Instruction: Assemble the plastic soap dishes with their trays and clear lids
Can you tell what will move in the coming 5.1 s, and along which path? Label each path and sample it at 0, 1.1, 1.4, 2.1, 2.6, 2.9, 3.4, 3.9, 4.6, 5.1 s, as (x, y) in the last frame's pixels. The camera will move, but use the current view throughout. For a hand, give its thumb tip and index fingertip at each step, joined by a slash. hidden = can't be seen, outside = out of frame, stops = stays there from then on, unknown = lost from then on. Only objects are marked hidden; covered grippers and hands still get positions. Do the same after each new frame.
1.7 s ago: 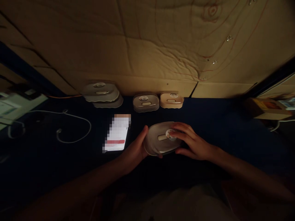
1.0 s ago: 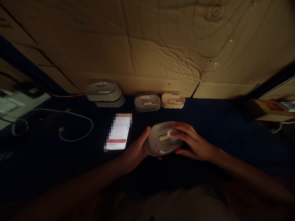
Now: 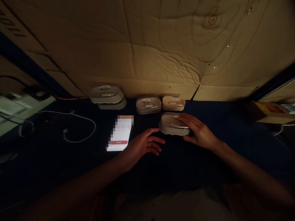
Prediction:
grey soap dish with clear lid: (175, 124) (197, 107) stops
grey slotted soap tray: (149, 106) (160, 123) (169, 141) (169, 134) (167, 147) (166, 147) (166, 145) (172, 130) (175, 132) (176, 133)
clear lid with sticker: (149, 103) (160, 120) (169, 138) (171, 129) (176, 120) (175, 120) (179, 117) stops
cream soap dish base: hidden hidden hidden hidden (166, 150) (166, 150) (166, 148) (166, 145) (175, 170) (171, 166)
left hand: (153, 129)/(161, 131) (156, 135)/(164, 119) (165, 155)/(168, 129) (155, 124)/(165, 125) (154, 131)/(163, 138) (154, 131)/(163, 138) (151, 129)/(164, 133) (153, 130)/(161, 131) (168, 158)/(172, 152) (163, 144)/(166, 146)
right hand: (183, 136)/(179, 117) (201, 114)/(199, 102) (179, 153)/(171, 126) (174, 151)/(173, 124) (177, 132)/(177, 117) (177, 130)/(176, 117) (173, 165)/(164, 138) (178, 138)/(171, 126) (177, 144)/(173, 127) (179, 148)/(171, 143)

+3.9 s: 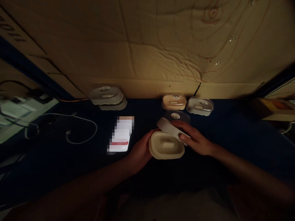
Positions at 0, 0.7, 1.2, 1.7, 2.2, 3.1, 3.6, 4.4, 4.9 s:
grey slotted soap tray: (172, 130) (175, 132) (177, 133) (177, 133) (177, 133) (175, 129) (169, 145) (162, 143) (164, 141)
cream soap dish base: (167, 145) (177, 171) (172, 167) (167, 169) (164, 168) (170, 165) (165, 155) (162, 147) (164, 144)
left hand: (154, 130)/(161, 131) (170, 158)/(174, 152) (164, 144)/(167, 146) (154, 133)/(147, 147) (165, 139)/(162, 151) (164, 138)/(171, 150) (156, 128)/(169, 139) (155, 130)/(163, 132) (154, 129)/(161, 132)
right hand: (179, 138)/(171, 125) (178, 144)/(174, 127) (181, 149)/(171, 143) (174, 183)/(166, 172) (174, 183)/(166, 173) (177, 143)/(174, 131) (173, 164)/(167, 151) (174, 162)/(163, 143) (179, 129)/(176, 114)

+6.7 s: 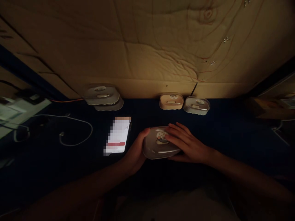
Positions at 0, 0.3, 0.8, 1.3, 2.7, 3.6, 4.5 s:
grey slotted soap tray: (161, 144) (161, 145) (155, 116) (144, 103) stops
clear lid with sticker: (162, 139) (161, 140) (155, 112) (145, 100) stops
peach slotted soap tray: (171, 103) (171, 103) (171, 103) (171, 103) (164, 141) (167, 139) (182, 125)
clear lid with sticker: (172, 99) (172, 99) (172, 99) (172, 99) (167, 136) (173, 108) (173, 108)
cream soap dish base: hidden hidden hidden hidden hidden (167, 142) (178, 152)
left hand: (150, 127)/(160, 129) (149, 127)/(157, 128) (147, 130)/(157, 135) (153, 133)/(159, 141) (151, 129)/(165, 132) (156, 132)/(165, 128) (169, 158)/(166, 136)
right hand: (170, 157)/(164, 136) (172, 154)/(164, 142) (164, 123)/(153, 110) (153, 111)/(143, 99) (169, 155)/(162, 124) (173, 158)/(164, 129) (189, 127)/(179, 121)

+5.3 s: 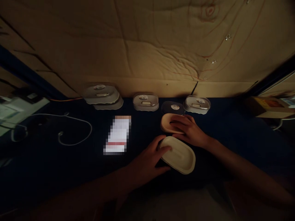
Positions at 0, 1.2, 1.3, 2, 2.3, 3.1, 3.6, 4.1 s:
peach slotted soap tray: (174, 123) (175, 123) (175, 123) (175, 123) (175, 123) (165, 138) (163, 137) (161, 135)
cream soap dish base: (177, 155) (174, 151) (172, 150) (172, 147) (167, 147) (163, 147) (162, 142) (161, 138)
left hand: (168, 169)/(172, 150) (151, 135)/(145, 150) (154, 133)/(152, 145) (158, 133)/(165, 134) (156, 132)/(168, 138) (150, 128)/(163, 130) (150, 127)/(162, 129) (147, 127)/(159, 128)
right hand: (173, 136)/(170, 126) (174, 151)/(173, 150) (171, 163)/(167, 157) (172, 166)/(166, 168) (181, 149)/(171, 142) (173, 154)/(167, 144) (171, 151)/(166, 142) (171, 150)/(164, 142)

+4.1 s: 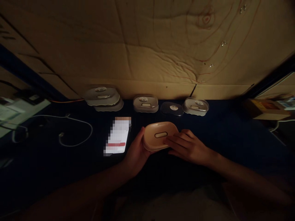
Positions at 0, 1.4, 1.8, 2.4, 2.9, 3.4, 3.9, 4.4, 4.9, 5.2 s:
peach slotted soap tray: (161, 136) (161, 138) (162, 138) (162, 140) (165, 142) (166, 138) (168, 126) (169, 119) (172, 108) (171, 107)
clear lid with sticker: (172, 109) (165, 134) (164, 134) (164, 137) (167, 140) (168, 134) (168, 123) (170, 116) (172, 105) (172, 104)
left hand: (147, 128)/(159, 129) (146, 128)/(158, 129) (149, 126)/(160, 127) (150, 127)/(161, 129) (154, 132)/(160, 129) (152, 129)/(162, 130) (151, 131)/(159, 132) (158, 137)/(161, 139) (158, 136)/(162, 135) (157, 137)/(164, 136)
right hand: (170, 151)/(163, 143) (176, 148)/(170, 129) (174, 149)/(167, 131) (171, 156)/(164, 137) (173, 153)/(165, 136) (173, 159)/(168, 127) (175, 137)/(167, 124) (174, 138)/(168, 131) (174, 131)/(171, 119) (189, 114)/(192, 102)

